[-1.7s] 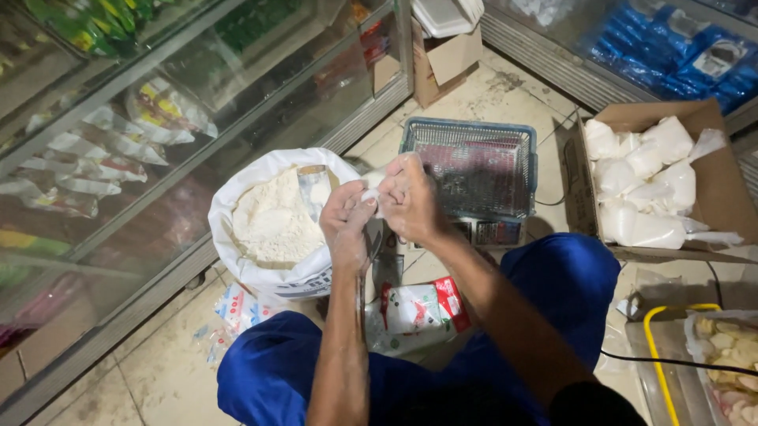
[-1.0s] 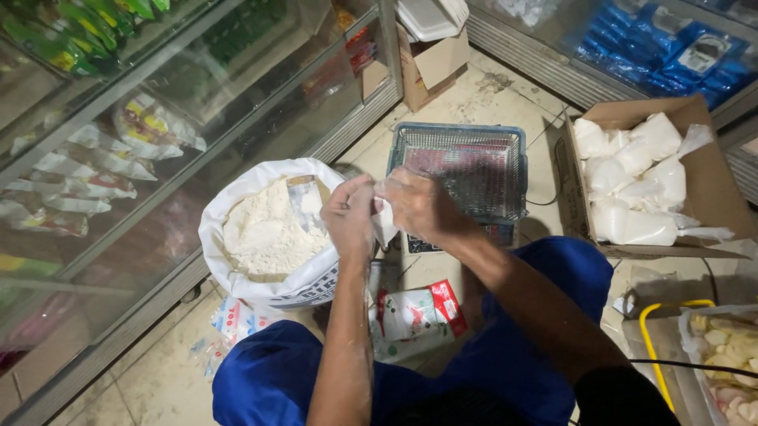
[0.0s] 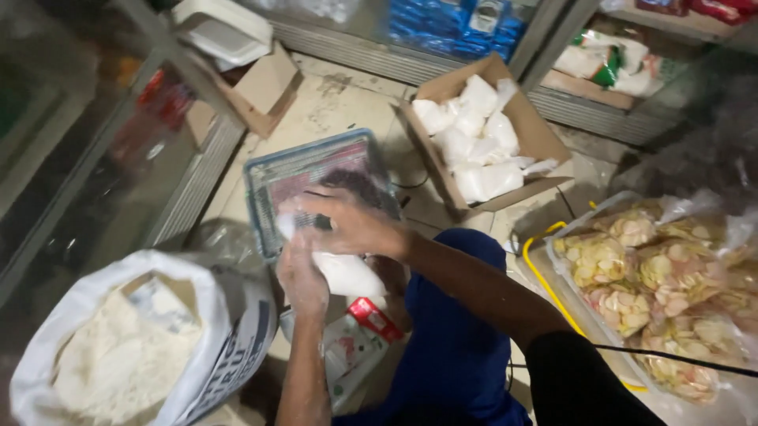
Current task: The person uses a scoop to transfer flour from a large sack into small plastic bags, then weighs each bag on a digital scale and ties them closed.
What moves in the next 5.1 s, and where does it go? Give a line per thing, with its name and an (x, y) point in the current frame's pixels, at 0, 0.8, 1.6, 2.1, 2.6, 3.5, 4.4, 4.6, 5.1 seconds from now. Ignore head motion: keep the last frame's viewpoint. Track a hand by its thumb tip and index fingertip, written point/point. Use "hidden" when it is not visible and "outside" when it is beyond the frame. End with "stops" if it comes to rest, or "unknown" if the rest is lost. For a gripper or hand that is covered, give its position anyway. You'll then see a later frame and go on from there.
small flour-filled plastic bag: (348, 273) (448, 134) (442, 142) hidden hidden hidden hidden hidden hidden
clear plastic bag: hidden hidden hidden hidden hidden hidden hidden (284, 361) (124, 328)
left hand: (297, 239)/(315, 250) (440, 138)/(431, 137) (421, 155)/(423, 156) (326, 337)/(329, 332) (225, 344)/(237, 325) (91, 364)/(92, 358) (139, 347)/(135, 333) (160, 354)/(161, 318) (95, 305)/(118, 289)
right hand: (296, 236)/(285, 214) (440, 167)/(436, 143) (453, 139)/(455, 117) (434, 124)/(444, 116) (347, 173)/(333, 161) (348, 334)/(349, 325) (336, 337)/(334, 336) (302, 340)/(293, 339) (156, 278)/(102, 237)

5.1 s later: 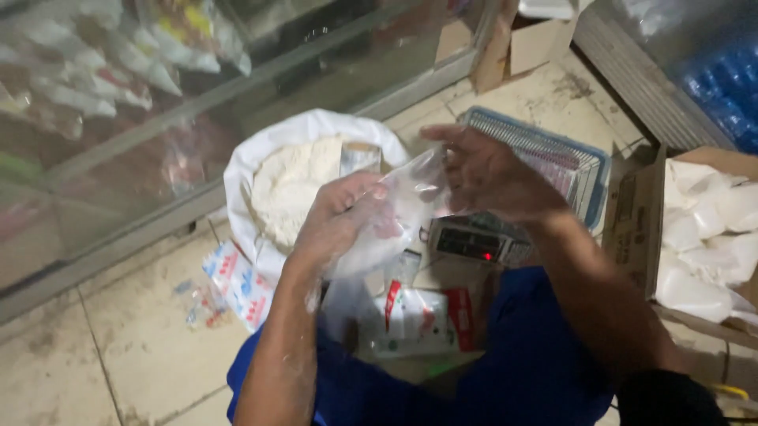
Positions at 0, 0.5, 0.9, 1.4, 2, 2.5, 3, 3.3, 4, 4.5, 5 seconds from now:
clear plastic bag: (388, 225) (391, 218) (424, 227) (429, 196) (440, 204) (450, 196) (471, 110) (460, 107) (364, 156) (382, 160) (390, 176)
left hand: (391, 191)/(400, 187) (392, 172)/(399, 181) (411, 155)/(410, 156) (406, 171)/(402, 163) (400, 156)/(405, 169) (341, 138)/(357, 169) (445, 242)/(446, 229) (414, 184)/(414, 194) (373, 148)/(350, 164) (378, 165)/(344, 114) (375, 147)/(370, 153)
right hand: (451, 207)/(428, 137) (433, 145)/(425, 116) (416, 160)/(419, 156) (432, 147)/(432, 163) (431, 146)/(427, 161) (451, 135)/(444, 151) (519, 73)/(510, 96) (486, 95)/(488, 95) (368, 182)/(375, 159) (407, 140)/(409, 163) (381, 175)/(386, 141)

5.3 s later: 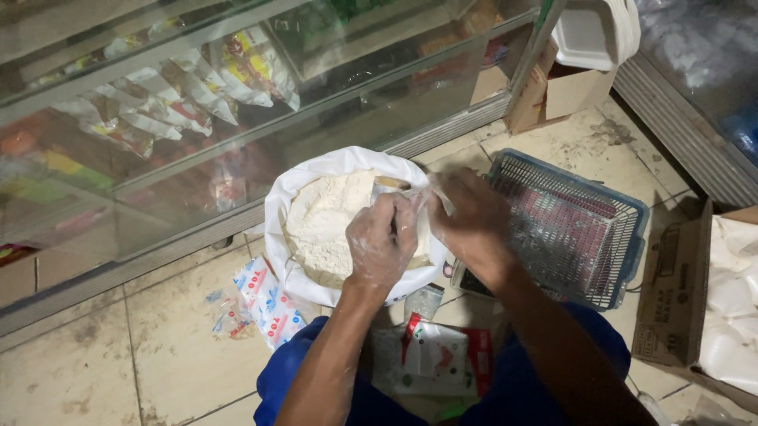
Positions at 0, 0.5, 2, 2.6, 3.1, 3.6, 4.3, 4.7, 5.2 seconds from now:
clear plastic bag: (424, 213) (418, 197) (402, 187) (409, 199) (288, 191) (272, 200) (270, 197) (280, 204) (289, 203)
metal scoop: (388, 189) hidden hidden hidden (368, 215) (345, 228) (294, 228) (348, 208) (335, 236)
left hand: (407, 203)/(405, 213) (395, 189)/(399, 187) (427, 208)/(395, 179) (394, 215)/(392, 174) (252, 190)/(255, 168) (249, 202)/(259, 183) (238, 199)/(234, 188) (243, 189)/(253, 175) (253, 191)/(266, 185)
right hand: (430, 191)/(431, 186) (443, 174)/(442, 166) (431, 188)/(440, 191) (417, 204)/(421, 196) (391, 192)/(389, 171) (399, 205)/(388, 188) (362, 199)/(359, 198) (402, 183)/(398, 175) (379, 222)/(375, 208)

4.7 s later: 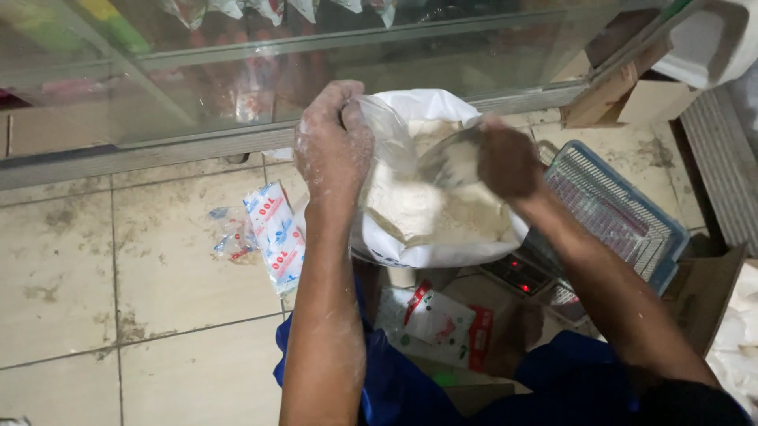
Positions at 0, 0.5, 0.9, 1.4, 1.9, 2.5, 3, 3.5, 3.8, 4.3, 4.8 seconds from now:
clear plastic bag: (384, 135) (396, 137) (416, 141) (435, 151) (423, 150) (391, 134) (399, 134) (403, 133) (407, 139) stops
metal scoop: (450, 161) (426, 189) (456, 185) (524, 132) (447, 123) (469, 139) (445, 184) (480, 162) (466, 185) (455, 181) (457, 191)
left hand: (348, 104)/(363, 90) (360, 109)/(376, 107) (394, 111)/(393, 121) (424, 117)/(425, 125) (413, 122)/(420, 120) (352, 113)/(361, 120) (366, 103)/(370, 107) (373, 101)/(373, 107) (378, 103)/(377, 113) (388, 106)/(389, 116) (377, 103)/(383, 114)
right hand: (481, 148)/(478, 138) (441, 183)/(441, 167) (483, 171)/(479, 148) (560, 128)/(567, 93) (478, 101)/(471, 109) (476, 114)/(489, 127) (480, 166)/(460, 163) (517, 135)/(507, 140) (492, 172)/(484, 166) (475, 161)/(470, 161) (483, 190)/(469, 163)

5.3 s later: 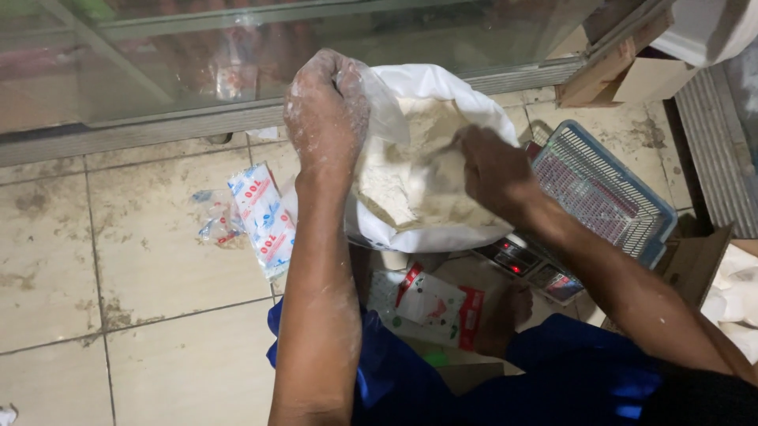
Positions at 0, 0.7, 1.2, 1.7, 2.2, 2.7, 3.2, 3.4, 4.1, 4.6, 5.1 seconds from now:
clear plastic bag: (381, 111) (382, 113) (384, 108) (382, 112) (379, 111) (379, 110) (372, 100) (365, 96) (360, 89) (368, 94) (364, 96)
metal scoop: (441, 173) (467, 146) (432, 170) (416, 182) (412, 184) (431, 147) (449, 124) (441, 125) (442, 127) (469, 136) (469, 136)
left hand: (343, 73)/(351, 83) (343, 75)/(350, 87) (344, 76)/(351, 87) (345, 73)/(352, 87) (344, 72)/(350, 87) (340, 71)/(345, 85) (332, 69)/(339, 82) (323, 62)/(334, 69) (316, 54)/(326, 65) (323, 58)/(329, 65) (317, 60)/(327, 72)
right hand: (469, 144)/(461, 152) (496, 123)/(478, 126) (461, 140)/(455, 145) (443, 167)/(437, 160) (434, 157)/(428, 153) (464, 119)/(456, 126) (498, 123)/(488, 110) (472, 121)/(459, 110) (475, 108)/(467, 105) (422, 135)/(424, 136) (400, 170)/(390, 163)

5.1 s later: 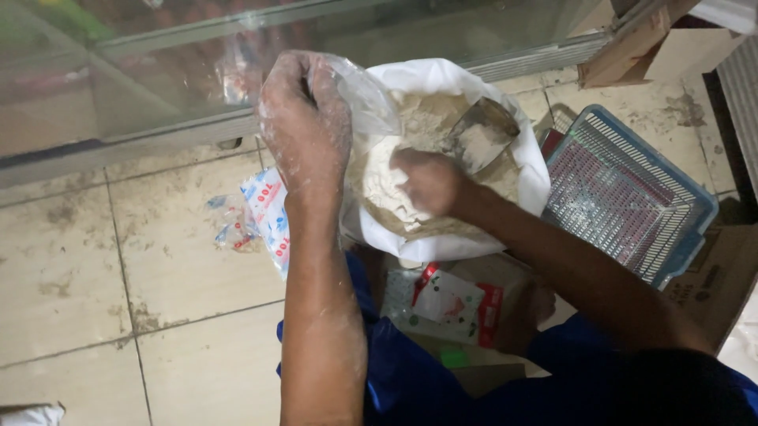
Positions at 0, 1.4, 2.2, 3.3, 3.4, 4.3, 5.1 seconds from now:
clear plastic bag: (365, 104) (380, 110) (378, 112) (413, 111) (418, 108) (393, 115) (373, 84)
metal scoop: (480, 136) (480, 136) (465, 146) (482, 161) (499, 136) (410, 92) (442, 136)
left hand: (312, 71)/(324, 82) (335, 72)/(343, 82) (345, 76)/(339, 79) (388, 68)/(401, 62) (391, 61)/(401, 58) (379, 93)/(394, 81) (322, 48)/(344, 51)
right hand: (411, 171)/(400, 165) (414, 193)/(407, 194) (486, 115)/(487, 114) (516, 142)/(515, 126) (555, 103)/(549, 95) (486, 40)/(440, 41) (479, 110)/(469, 103)

